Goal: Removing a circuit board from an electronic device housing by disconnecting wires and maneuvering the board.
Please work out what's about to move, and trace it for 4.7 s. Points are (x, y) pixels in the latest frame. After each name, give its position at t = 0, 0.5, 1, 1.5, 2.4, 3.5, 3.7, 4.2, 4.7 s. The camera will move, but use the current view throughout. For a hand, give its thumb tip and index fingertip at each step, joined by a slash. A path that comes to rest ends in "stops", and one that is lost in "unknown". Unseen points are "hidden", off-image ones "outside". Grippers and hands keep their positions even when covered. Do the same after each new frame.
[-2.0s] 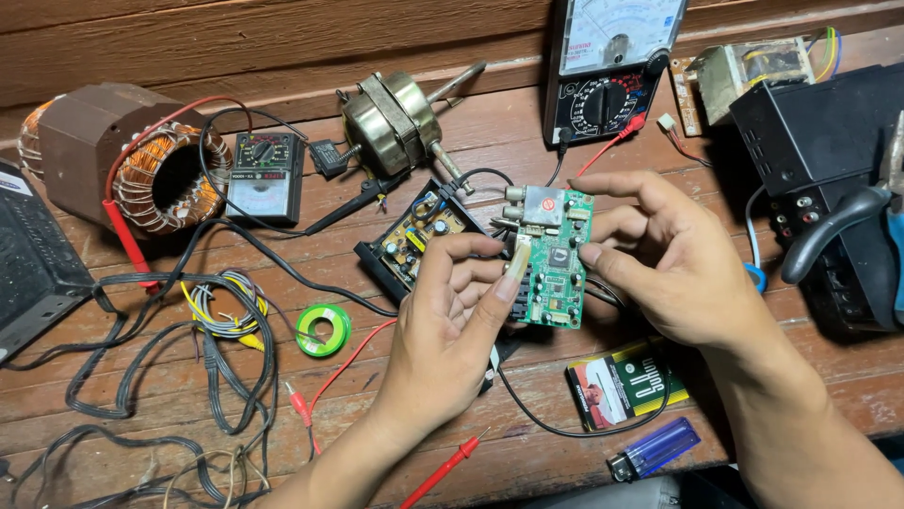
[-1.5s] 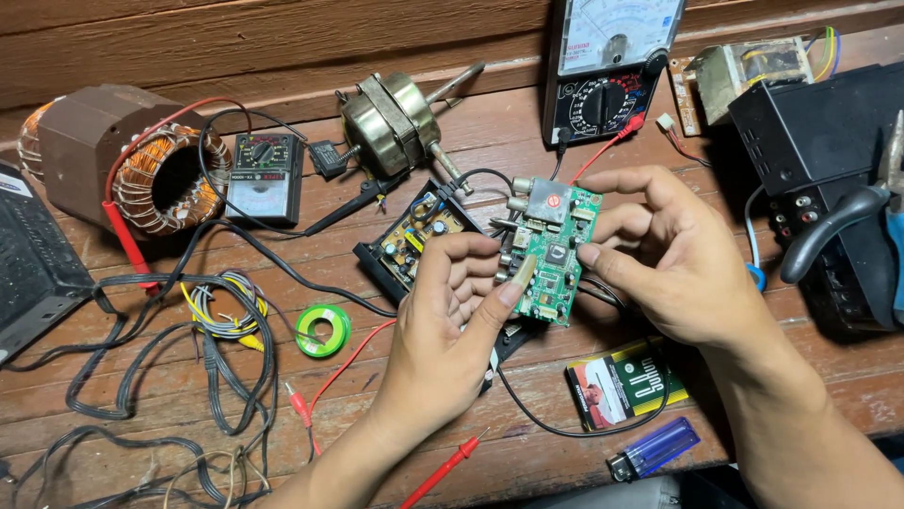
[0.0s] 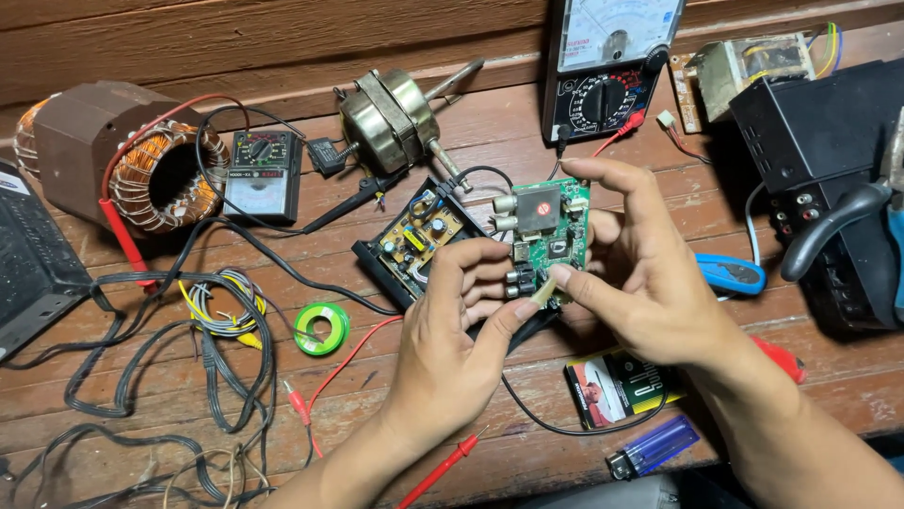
green circuit board: (548, 240) (543, 238) (537, 241) (547, 239) (557, 245) (595, 286) (596, 286) (627, 206) (601, 199)
left hand: (530, 304)/(503, 253) (528, 300)/(500, 250) (513, 290)/(490, 246) (525, 299)/(501, 251) (540, 313)/(508, 254) (526, 314)/(541, 291) (527, 315)/(542, 293) (427, 245)/(411, 227) (434, 240)/(430, 234)
right hand: (552, 272)/(568, 170) (550, 278)/(559, 153) (573, 277)/(565, 152) (559, 279)/(566, 169) (590, 278)/(588, 176) (631, 296)/(635, 275) (629, 294)/(638, 277) (657, 226)/(691, 193) (633, 211)/(661, 184)

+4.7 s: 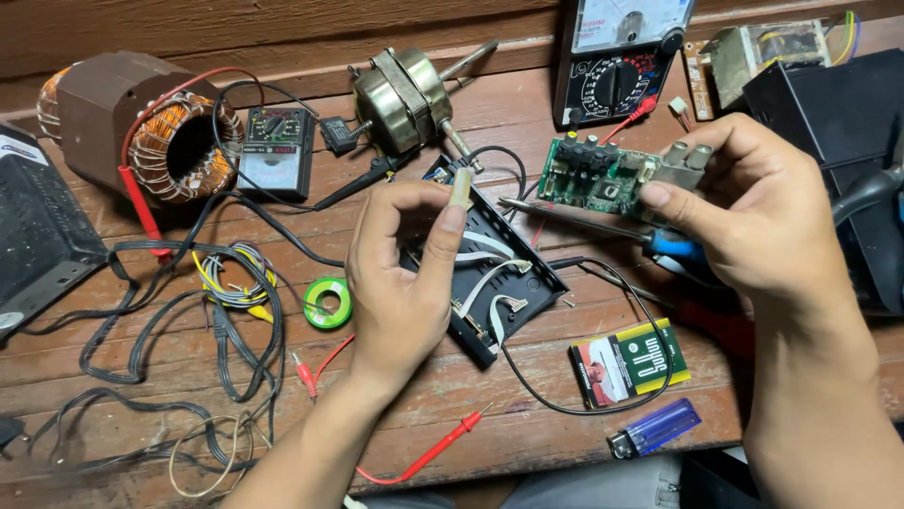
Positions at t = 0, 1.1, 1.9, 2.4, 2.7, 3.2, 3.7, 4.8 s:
green circuit board: (614, 180) (577, 195) (558, 209) (534, 217) (527, 198) (520, 209) (442, 180) (469, 186)
open black device housing: (487, 276) (471, 296) (469, 312) (451, 321) stops
white ribbon cable: (483, 242) (483, 242) (483, 242) (483, 242) (483, 242) (483, 242) (483, 242) (472, 263)
left hand: (450, 210)/(446, 205) (455, 252)/(464, 222) (453, 245)/(462, 223) (447, 211)/(446, 208) (464, 217)/(462, 190) (459, 219)/(448, 176) (381, 179)/(406, 146) (400, 187)/(427, 145)
right hand: (646, 192)/(675, 165) (617, 198)/(626, 154) (597, 218)/(603, 173) (578, 227)/(579, 186) (595, 209)/(583, 177) (599, 219)/(580, 183) (575, 226)/(577, 177) (494, 274)/(496, 258)

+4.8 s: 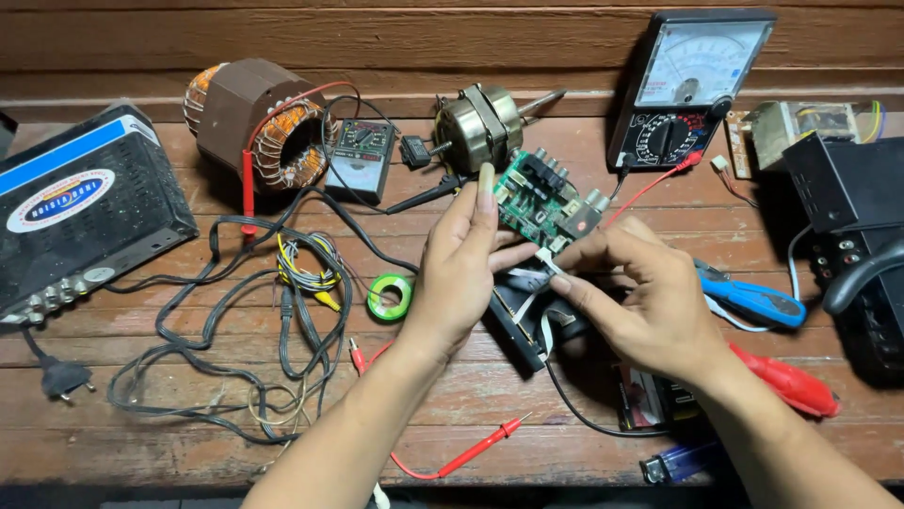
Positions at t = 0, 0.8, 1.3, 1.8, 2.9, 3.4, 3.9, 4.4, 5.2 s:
green circuit board: (542, 202) (570, 209) (561, 205) (577, 218) (594, 233) (596, 234) (604, 228) (616, 229) (561, 224)
white ribbon cable: (534, 271) (551, 266) (575, 272) (578, 261) (581, 261) (584, 261) (595, 256) (604, 263) (584, 237)
left hand: (487, 194)/(505, 165) (518, 216)/(544, 213) (501, 207)/(518, 171) (537, 241)/(556, 221) (562, 269)/(577, 218) (563, 274)/(579, 219) (583, 302)/(585, 226) (589, 325)/(592, 235) (542, 241)/(532, 211)
right hand: (557, 281)/(560, 267) (569, 270)/(574, 268) (601, 260)/(612, 267) (588, 262)/(593, 261) (593, 268)/(592, 267) (592, 268)/(594, 271) (602, 260)/(611, 259) (603, 266)/(618, 274) (611, 268)/(595, 223)

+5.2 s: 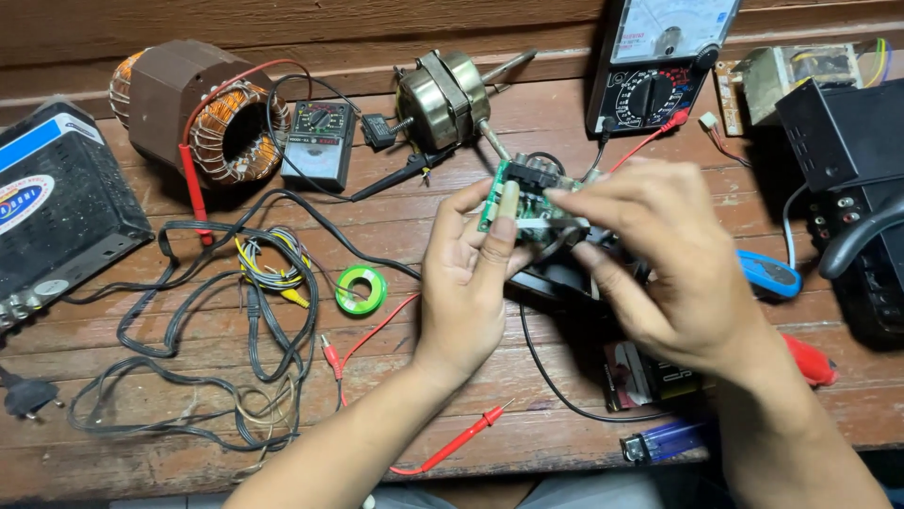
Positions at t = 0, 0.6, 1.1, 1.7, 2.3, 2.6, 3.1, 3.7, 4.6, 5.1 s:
green circuit board: (530, 202) (535, 203) (547, 203) (555, 210) (566, 211) (576, 220) (597, 233) (604, 239) (606, 241) (596, 234)
white ribbon cable: hidden (594, 258) (602, 259) (597, 271) (589, 229) (609, 234) (608, 252) (610, 250) (612, 227) (614, 249)
left hand: (508, 223)/(499, 190) (490, 203)/(478, 159) (505, 209)/(504, 159) (518, 208)/(491, 187) (569, 218)/(524, 147) (574, 237)/(576, 196) (585, 265)/(588, 212) (597, 272)/(595, 225) (600, 285)/(604, 229) (579, 271)/(592, 217)
right hand: (580, 250)/(560, 201) (627, 260)/(631, 219) (639, 241)/(647, 225) (635, 258)/(631, 237) (611, 241)/(625, 220) (635, 234)/(641, 235) (624, 229)/(634, 230) (626, 229)/(640, 243) (621, 228)/(624, 225) (651, 210)/(684, 175)

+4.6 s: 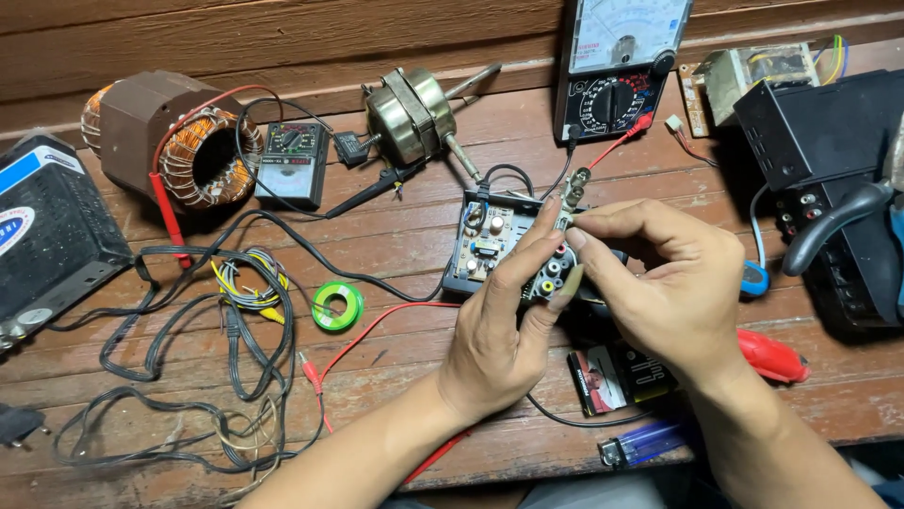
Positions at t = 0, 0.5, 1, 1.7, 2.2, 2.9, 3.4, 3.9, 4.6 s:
green circuit board: (557, 247) (544, 242) (553, 238) (552, 245) (554, 247) (540, 248) (542, 251) (552, 253) (533, 260)
white ribbon cable: (568, 233) (570, 255) stops
white ribbon cable: hidden hidden hidden hidden hidden (598, 301) (600, 316) (599, 283) (585, 261)
left hand: (555, 291)/(553, 237) (530, 278)/(541, 225) (529, 264)/(546, 220) (524, 259)/(536, 227) (527, 262)/(540, 230) (508, 242)/(519, 215) (516, 233)/(522, 219) (545, 246)/(529, 227) (534, 271)/(513, 266)
right hand: (578, 233)/(580, 230) (603, 215)/(631, 180) (594, 234)/(601, 198) (590, 243)/(601, 210) (592, 241)/(604, 216) (610, 292)/(618, 260) (627, 301)/(605, 288) (590, 289)/(623, 250) (594, 266)/(597, 259)

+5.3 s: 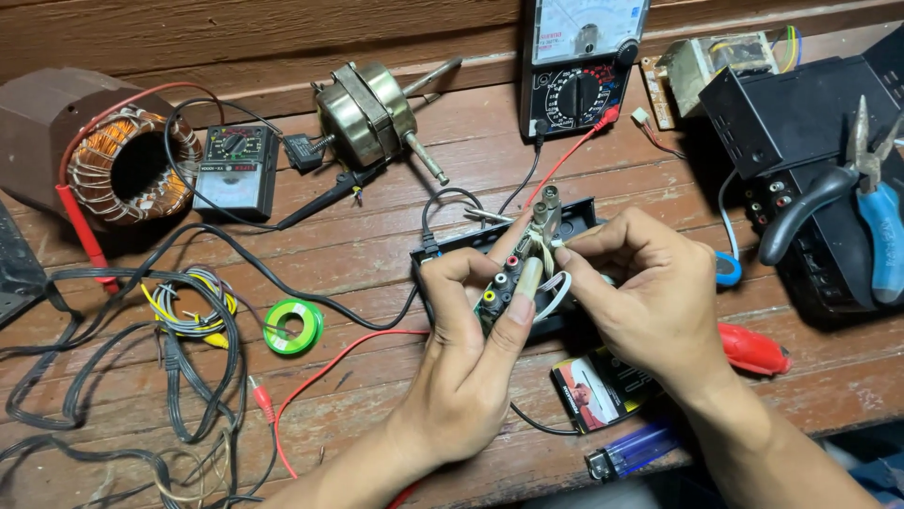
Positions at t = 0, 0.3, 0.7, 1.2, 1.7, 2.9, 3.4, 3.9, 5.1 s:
green circuit board: (517, 269) (522, 270) (524, 269) (514, 257) (514, 256) (523, 271) (534, 262) (522, 273) (478, 186)
open black device housing: (516, 276) (516, 276) (516, 276) (516, 276) (516, 276) (516, 276) (516, 276) (506, 304) (468, 221)
white ribbon cable: (558, 249) (557, 250) (553, 251) (565, 293) stops
left hand: (518, 298)/(500, 283) (526, 306)/(510, 282) (527, 314)/(511, 287) (488, 264)/(473, 246) (485, 254)/(474, 238) (494, 267)/(486, 247) (482, 272)/(433, 179) (485, 391)/(471, 229) (404, 353)/(321, 150)
right hand: (563, 251)/(575, 257) (559, 253)/(575, 261) (550, 254)/(561, 258) (579, 273)/(591, 214) (568, 275)/(568, 207) (579, 278)/(565, 206) (585, 267)/(595, 240) (574, 264)/(569, 221) (583, 292)/(590, 216)

